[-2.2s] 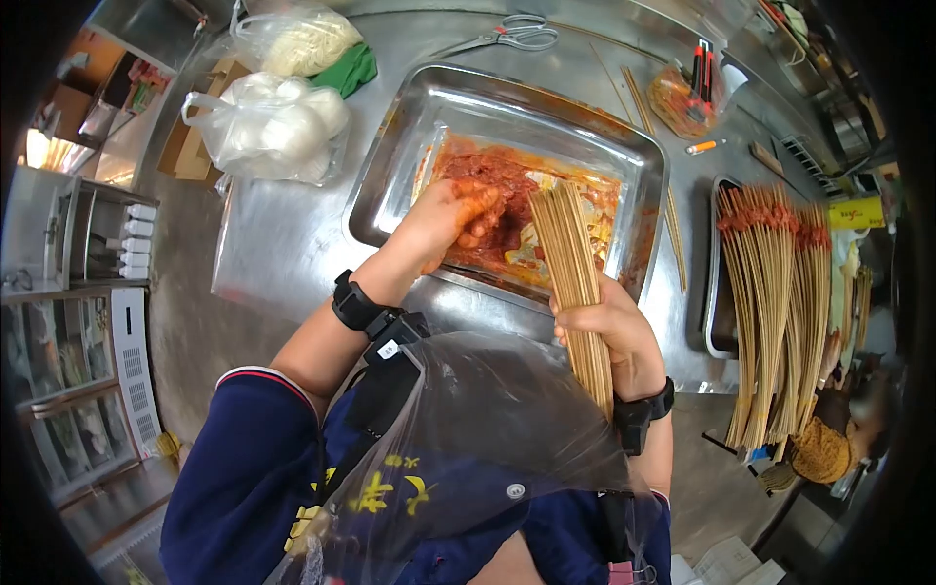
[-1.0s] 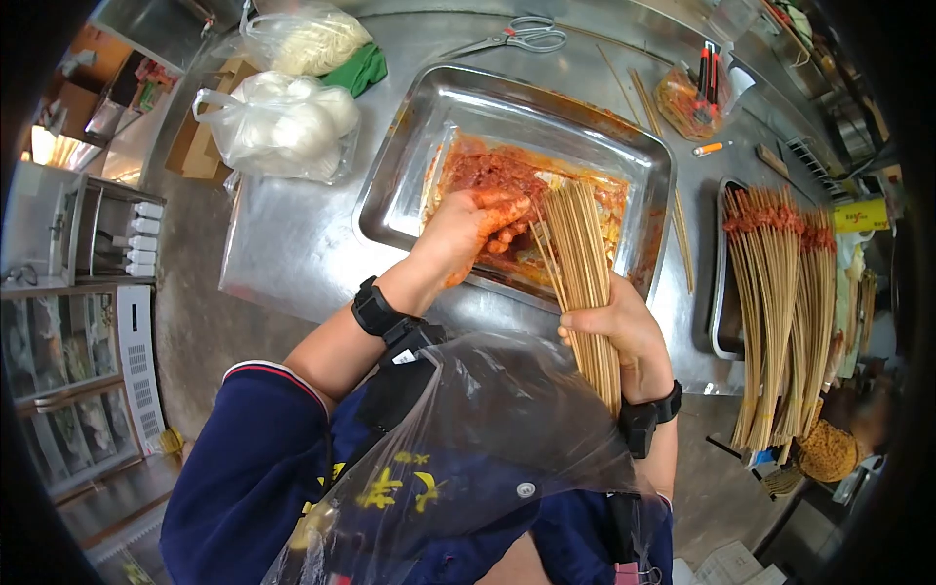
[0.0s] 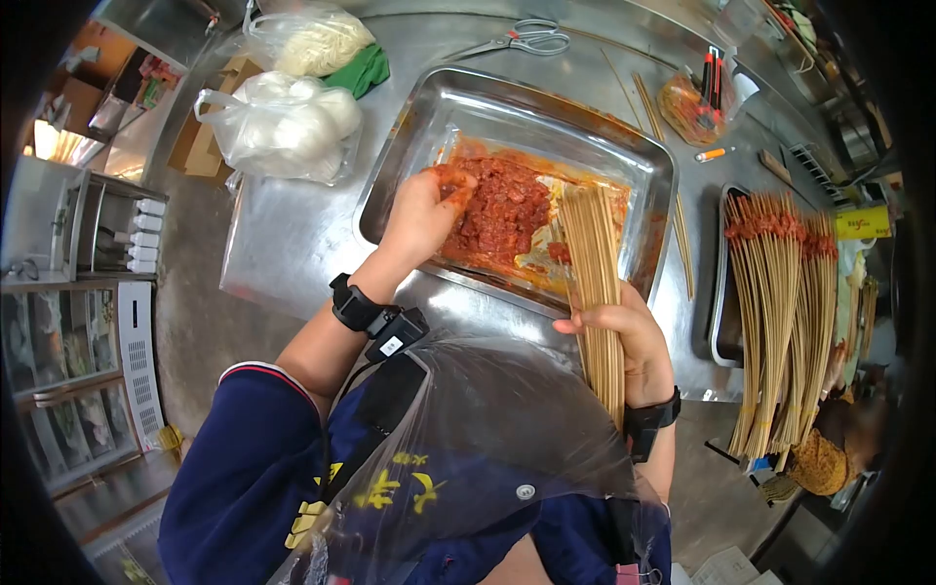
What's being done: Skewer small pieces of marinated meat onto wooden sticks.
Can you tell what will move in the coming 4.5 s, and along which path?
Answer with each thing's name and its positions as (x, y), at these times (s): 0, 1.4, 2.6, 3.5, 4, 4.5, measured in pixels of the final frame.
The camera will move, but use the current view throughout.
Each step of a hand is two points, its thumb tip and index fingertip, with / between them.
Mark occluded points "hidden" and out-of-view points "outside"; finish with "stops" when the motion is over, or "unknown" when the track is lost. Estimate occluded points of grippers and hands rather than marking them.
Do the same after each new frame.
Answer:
marinated meat piece: hidden (518, 194) (542, 241) (567, 250) hidden hidden
left hand: (468, 191)/(469, 180) (504, 185)/(516, 188) (539, 230)/(543, 237) (478, 189)/(481, 180) (503, 215)/(501, 211) (537, 192)/(539, 197)
right hand: (591, 314)/(571, 272) (564, 323)/(552, 288) (569, 314)/(563, 274) (595, 314)/(579, 262) (593, 313)/(579, 275) (574, 319)/(564, 283)

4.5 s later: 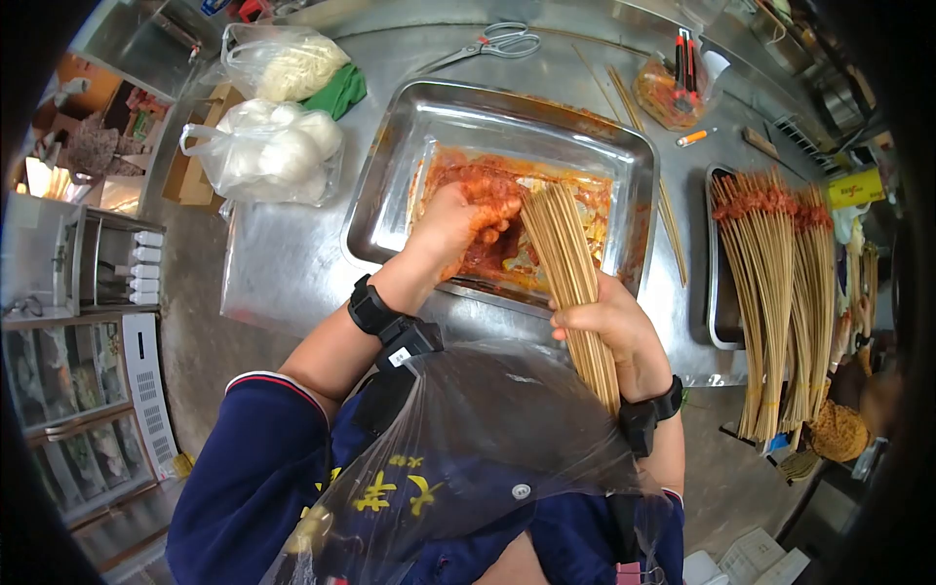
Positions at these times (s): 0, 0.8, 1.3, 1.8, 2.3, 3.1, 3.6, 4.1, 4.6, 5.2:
bundle of wooden skewers: (575, 292) (579, 292) (576, 293) (576, 292) (606, 294) (592, 296) (577, 297) (568, 292) stops
marinated meat piece: (507, 200) (503, 196) (512, 199) (519, 215) (525, 245) (554, 250) hidden hidden hidden hidden
marinated meat piece: hidden hidden hidden hidden hidden hidden hidden (448, 216) (483, 206) (488, 209)
left hand: (512, 194)/(516, 198) (493, 185)/(510, 199) (501, 191)/(513, 198) (507, 210)/(518, 219) (525, 231)/(529, 244) (456, 228)/(459, 220) (446, 253)/(440, 246) (449, 211)/(452, 219) (474, 192)/(486, 199) (482, 206)/(493, 205)
right hand: (560, 316)/(548, 281) (559, 311)/(554, 277) (555, 311)/(549, 276) (557, 311)/(553, 280) (589, 304)/(578, 269) (579, 309)/(565, 268) (559, 316)/(549, 282) (550, 316)/(538, 285) (547, 323)/(532, 280) (544, 320)/(534, 281)

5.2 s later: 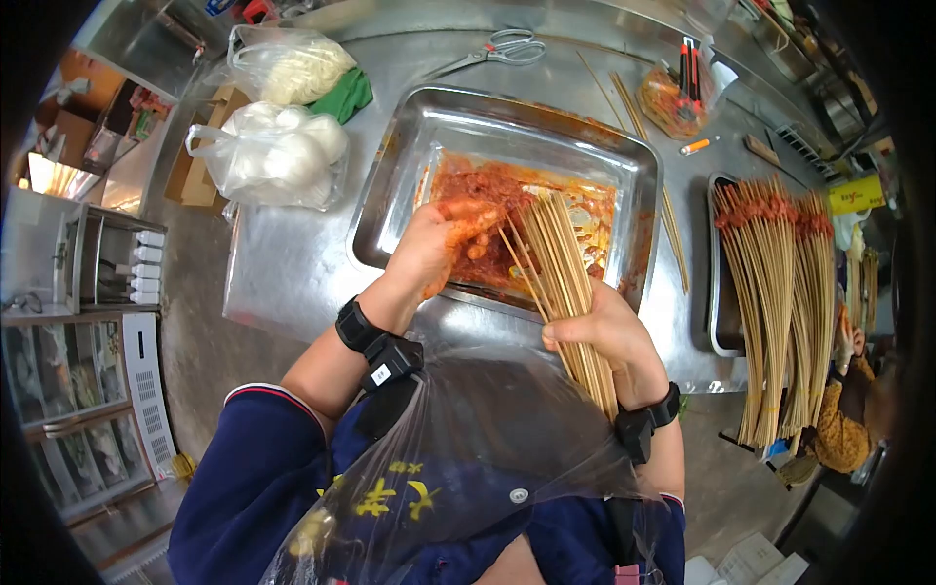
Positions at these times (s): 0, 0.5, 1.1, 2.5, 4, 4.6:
bundle of wooden skewers: (573, 301) (577, 301) (595, 300) (580, 300) (587, 303) (607, 303)
marinated meat piece: (494, 216) (518, 246) (536, 254) hidden hidden hidden
marinated meat piece: hidden hidden hidden (483, 201) (538, 251) (557, 255)
left hand: (489, 214)/(500, 212) (513, 242)/(521, 246) (522, 237)/(524, 238) (476, 193)/(492, 183) (523, 244)/(541, 243) (513, 224)/(518, 219)
right hand: (549, 328)/(539, 289) (553, 325)/(548, 288) (585, 318)/(565, 277) (559, 321)/(556, 293) (564, 323)/(564, 290) (595, 317)/(579, 286)

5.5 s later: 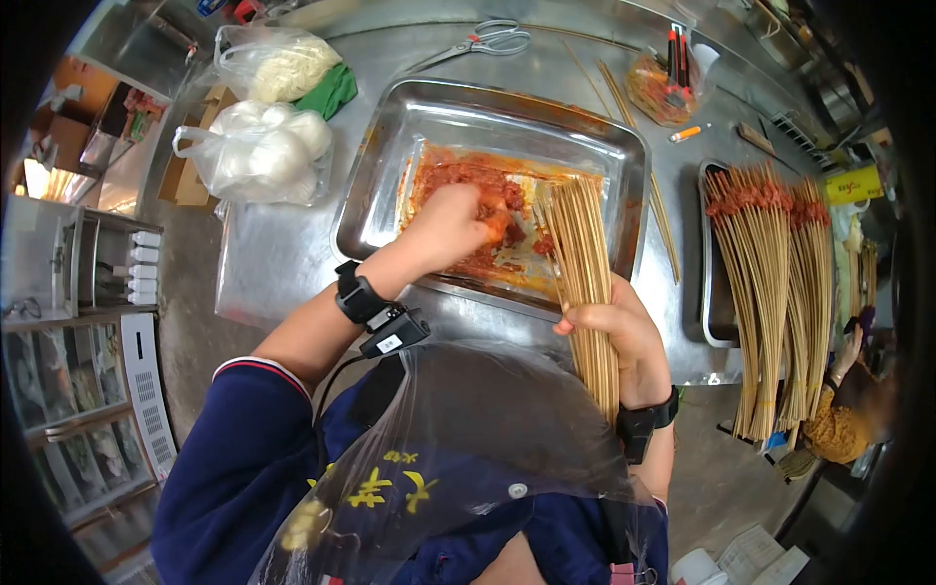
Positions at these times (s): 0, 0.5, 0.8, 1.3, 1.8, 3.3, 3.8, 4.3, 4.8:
bundle of wooden skewers: (588, 292) (550, 292) (548, 292) (555, 291) (556, 293) (606, 294) (557, 293) (549, 295) (558, 295)
marinated meat piece: (497, 224) (464, 189) (482, 190) (468, 199) (472, 206) (565, 240) hidden hidden hidden
marinated meat piece: hidden hidden hidden hidden hidden hidden (474, 189) (482, 192) (507, 242)
left hand: (496, 223)/(496, 220) (449, 172)/(472, 180) (476, 191)/(487, 186) (469, 194)/(479, 186) (462, 195)/(479, 196) (509, 249)/(508, 242) (459, 189)/(474, 190) (467, 186)/(483, 191) (498, 229)/(508, 239)
right hand: (576, 312)/(561, 275) (531, 318)/(522, 280) (529, 317)/(520, 282) (532, 313)/(534, 288) (533, 311)/(533, 286) (594, 305)/(585, 277) (541, 312)/(531, 278) (531, 316)/(520, 283) (537, 309)/(531, 277)

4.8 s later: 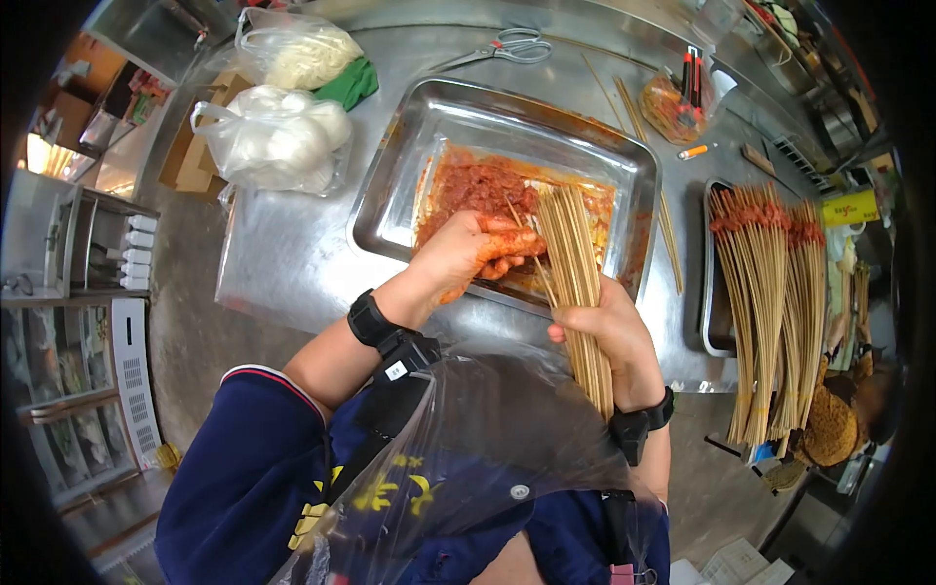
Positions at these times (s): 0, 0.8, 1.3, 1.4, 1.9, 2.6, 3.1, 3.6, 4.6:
bundle of wooden skewers: (579, 297) (590, 292) (582, 293) (582, 292) (577, 294) (566, 293) (569, 293) (578, 294) (596, 289)
marinated meat piece: hidden hidden hidden hidden (469, 211) (494, 197) (506, 208) (515, 231) (535, 245)
left hand: (525, 231)/(532, 241) (471, 230)/(468, 222) (462, 242)/(454, 236) (467, 240)/(456, 233) (477, 212)/(486, 195) (488, 188)/(499, 199) (495, 199)/(509, 210) (506, 208)/(524, 224) (516, 237)/(520, 238)
right hand: (560, 310)/(553, 279) (578, 301)/(563, 269) (568, 301)/(558, 275) (566, 300)/(557, 275) (563, 304)/(554, 283) (549, 313)/(540, 283) (551, 312)/(542, 280) (559, 307)/(549, 278) (585, 296)/(570, 265)

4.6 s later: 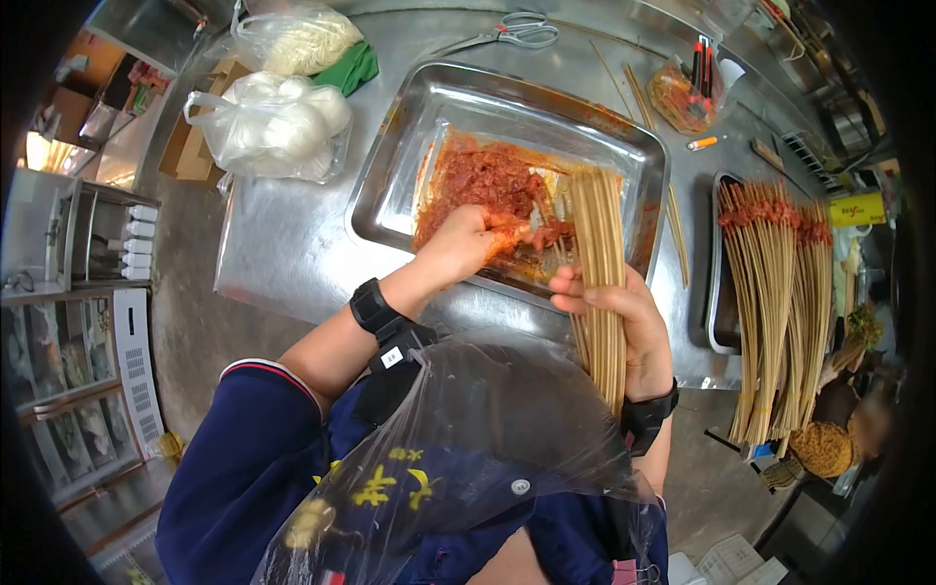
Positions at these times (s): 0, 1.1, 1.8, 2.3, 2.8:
bundle of wooden skewers: (603, 284) (566, 286) stops
marinated meat piece: hidden (488, 189) (508, 186) stops
left hand: (519, 227)/(524, 228) (478, 185)/(491, 178) (502, 192)/(505, 197) (492, 184)/(508, 188) (486, 191)/(507, 184)
right hand: (591, 291)/(576, 257) (552, 312)/(537, 276) (549, 310)/(535, 283) (552, 306)/(545, 272) (546, 308)/(540, 277)

